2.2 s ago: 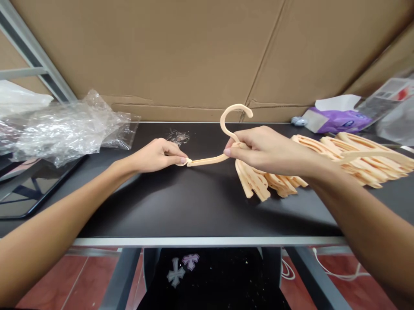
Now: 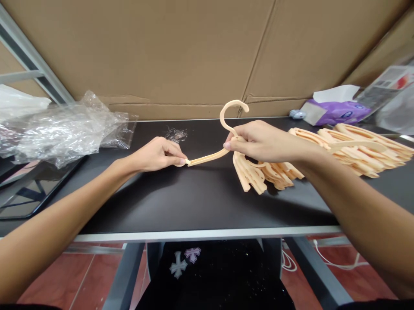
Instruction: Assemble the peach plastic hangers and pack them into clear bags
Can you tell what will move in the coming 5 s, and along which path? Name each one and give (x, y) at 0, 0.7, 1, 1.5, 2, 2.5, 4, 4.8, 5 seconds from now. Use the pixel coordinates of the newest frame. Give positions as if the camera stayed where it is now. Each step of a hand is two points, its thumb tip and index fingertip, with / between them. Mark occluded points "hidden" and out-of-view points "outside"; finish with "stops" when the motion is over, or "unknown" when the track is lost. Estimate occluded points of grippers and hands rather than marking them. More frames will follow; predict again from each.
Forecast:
peach folding plastic hanger: (235, 140) (236, 139) (235, 137) (237, 136) (232, 133) (233, 110) (212, 110) (207, 115) (201, 123)
left hand: (187, 164)/(186, 166) (185, 161)/(186, 167) (185, 163)/(186, 170) (189, 167)/(191, 172) (184, 160)/(186, 161) (177, 144)/(163, 152) (164, 139)/(150, 147) (162, 136)/(155, 112) (179, 149)/(176, 120)
right hand: (225, 147)/(231, 152) (223, 144)/(239, 149) (222, 143)/(238, 148) (225, 143)/(232, 149) (221, 138)/(225, 143) (230, 115)/(234, 114) (237, 124)/(235, 111) (233, 138)/(225, 142) (229, 140)/(222, 142)

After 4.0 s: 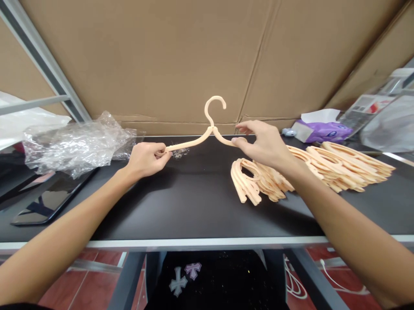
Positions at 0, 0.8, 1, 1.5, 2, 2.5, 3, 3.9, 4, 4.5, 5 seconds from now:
peach folding plastic hanger: (213, 130) (208, 134) (202, 140) (201, 147) (189, 167) (194, 177) (199, 176) (250, 155) (250, 163) (241, 174) (241, 174)
left hand: (170, 153)/(158, 160) (169, 151)/(164, 130) (183, 163)/(181, 138) (170, 153)/(176, 148) (174, 153)/(176, 129) (199, 174)/(197, 158) (196, 190)/(201, 161) (191, 165)/(192, 149) (191, 167)/(192, 151) (149, 149)/(151, 134) (88, 156)/(91, 148)
right hand: (234, 141)/(233, 131) (231, 154)/(224, 157) (228, 156)/(221, 157) (225, 160)/(218, 159) (216, 168)/(208, 167) (204, 178)/(202, 171) (208, 169)/(205, 160) (242, 162)/(252, 150) (244, 169)/(259, 161) (217, 172)/(227, 171) (223, 175)/(228, 177)

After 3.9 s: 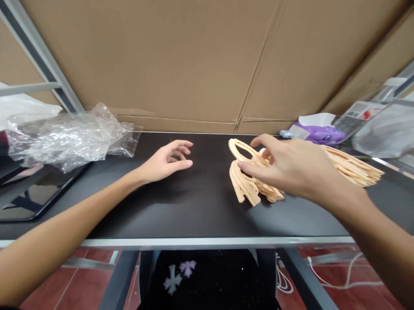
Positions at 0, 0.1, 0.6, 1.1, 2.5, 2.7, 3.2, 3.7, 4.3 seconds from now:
peach folding plastic hanger: (249, 155) (248, 163) (239, 174) (239, 174) (239, 174) (239, 174) (239, 174) (245, 170) (243, 169)
clear plastic bag: hidden hidden hidden (85, 141) (188, 169) (189, 167) (185, 165) stops
left hand: (189, 163)/(191, 147) (190, 165)/(191, 149) (145, 145)/(149, 130) (79, 150)/(82, 142) (165, 166)/(166, 153) (165, 167)/(166, 154) (163, 163)/(165, 154) stops
right hand: (241, 162)/(251, 150) (243, 169)/(258, 161) (217, 171)/(226, 170) (223, 174)/(226, 176) (224, 178)/(225, 189) (226, 179)/(231, 192) (241, 154)/(239, 159) (240, 173)/(256, 170) (241, 171)/(253, 170)

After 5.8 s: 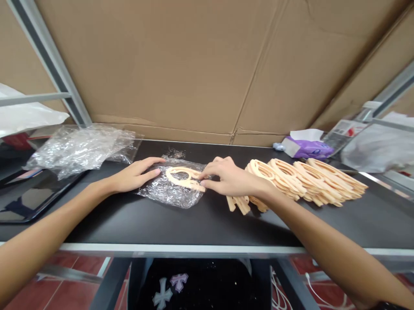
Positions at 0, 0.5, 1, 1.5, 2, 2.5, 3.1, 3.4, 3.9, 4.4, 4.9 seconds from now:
peach folding plastic hanger: (185, 177) (185, 176) (187, 166) (183, 172) (183, 172) (182, 173) (176, 171) (178, 171) (176, 176) (174, 174) (178, 168)
clear plastic bag: (175, 183) (173, 182) (177, 173) (176, 181) (177, 178) (175, 181) (173, 179) (174, 180) (175, 186) (175, 183) (173, 182)
left hand: (161, 171)/(164, 161) (162, 169)/(163, 159) (161, 165)/(162, 158) (160, 167)/(162, 159) (160, 167)/(163, 159) (159, 163)/(160, 156) (162, 164)/(162, 156) (163, 169)/(164, 158) (164, 177)/(164, 160) stops
right hand: (203, 182)/(199, 185) (209, 188)/(200, 190) (212, 171)/(212, 170) (212, 189)/(209, 182) (214, 190)/(215, 192) (198, 189)/(195, 183) (194, 184)/(187, 179) (192, 194)/(188, 180) (191, 199)/(184, 186) (189, 192)/(175, 184) (183, 190)/(176, 178)

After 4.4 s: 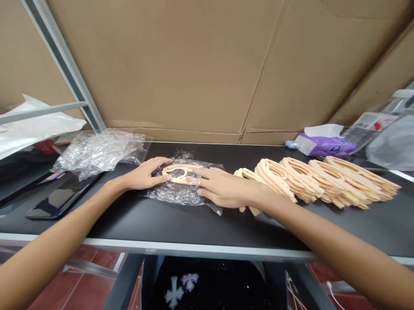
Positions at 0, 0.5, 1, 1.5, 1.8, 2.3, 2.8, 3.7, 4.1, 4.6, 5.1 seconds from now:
peach folding plastic hanger: (248, 180) (248, 180) (248, 180) (248, 180) (252, 187) (260, 182) (213, 186) (186, 189) (177, 189) (171, 188) (169, 189)
peach folding plastic hanger: hidden hidden hidden hidden hidden (244, 181) (244, 181) (244, 181) (244, 181) (244, 181) (247, 190)
left hand: (173, 178)/(172, 161) (173, 179)/(173, 162) (173, 176)/(174, 161) (173, 176)/(174, 161) (173, 176)/(174, 161) (174, 175)/(174, 161) (173, 175)/(174, 161) (173, 175)/(174, 161) (175, 176)/(175, 161) (174, 179)/(175, 162) (174, 178)/(179, 167)
right hand: (197, 192)/(183, 184) (191, 190)/(184, 178) (232, 171)/(228, 175) (250, 207)/(260, 198) (258, 205)/(260, 199) (277, 190)/(275, 191) (231, 193)/(230, 191) (217, 211)/(202, 203) (202, 211)/(191, 201) (196, 217)/(185, 198) (248, 212)/(246, 202)

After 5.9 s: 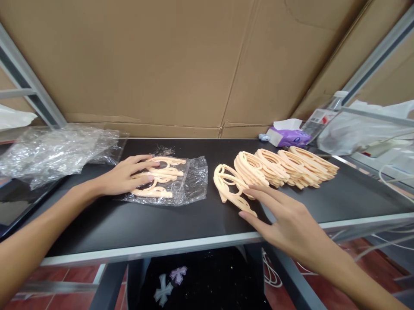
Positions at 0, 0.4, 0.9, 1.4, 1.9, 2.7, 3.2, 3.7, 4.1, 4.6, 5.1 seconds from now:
peach folding plastic hanger: (233, 188) (234, 190) (205, 180) (185, 181) (161, 180) (155, 178) stops
peach folding plastic hanger: (224, 190) (224, 190) (224, 190) (224, 190) (224, 190) (224, 190) (224, 190) (225, 186) (226, 196) (228, 200) (219, 195)
left hand: (154, 178)/(159, 164) (154, 175)/(159, 165) (153, 170)/(159, 162) (151, 169)/(158, 161) (152, 170)/(159, 162) (154, 174)/(159, 161) (154, 175)/(159, 162) (153, 175)/(159, 162) (154, 174)/(159, 162) (153, 173)/(158, 164) (153, 170)/(158, 162)
right hand: (245, 208)/(243, 195) (250, 212)/(249, 194) (219, 190)/(216, 177) (202, 190)/(207, 187) (175, 193)/(172, 195) (174, 179)/(176, 185) (187, 181)/(190, 187) (225, 205)/(218, 203) (235, 218)/(230, 201) (244, 217)/(238, 199) (238, 211)/(236, 195)

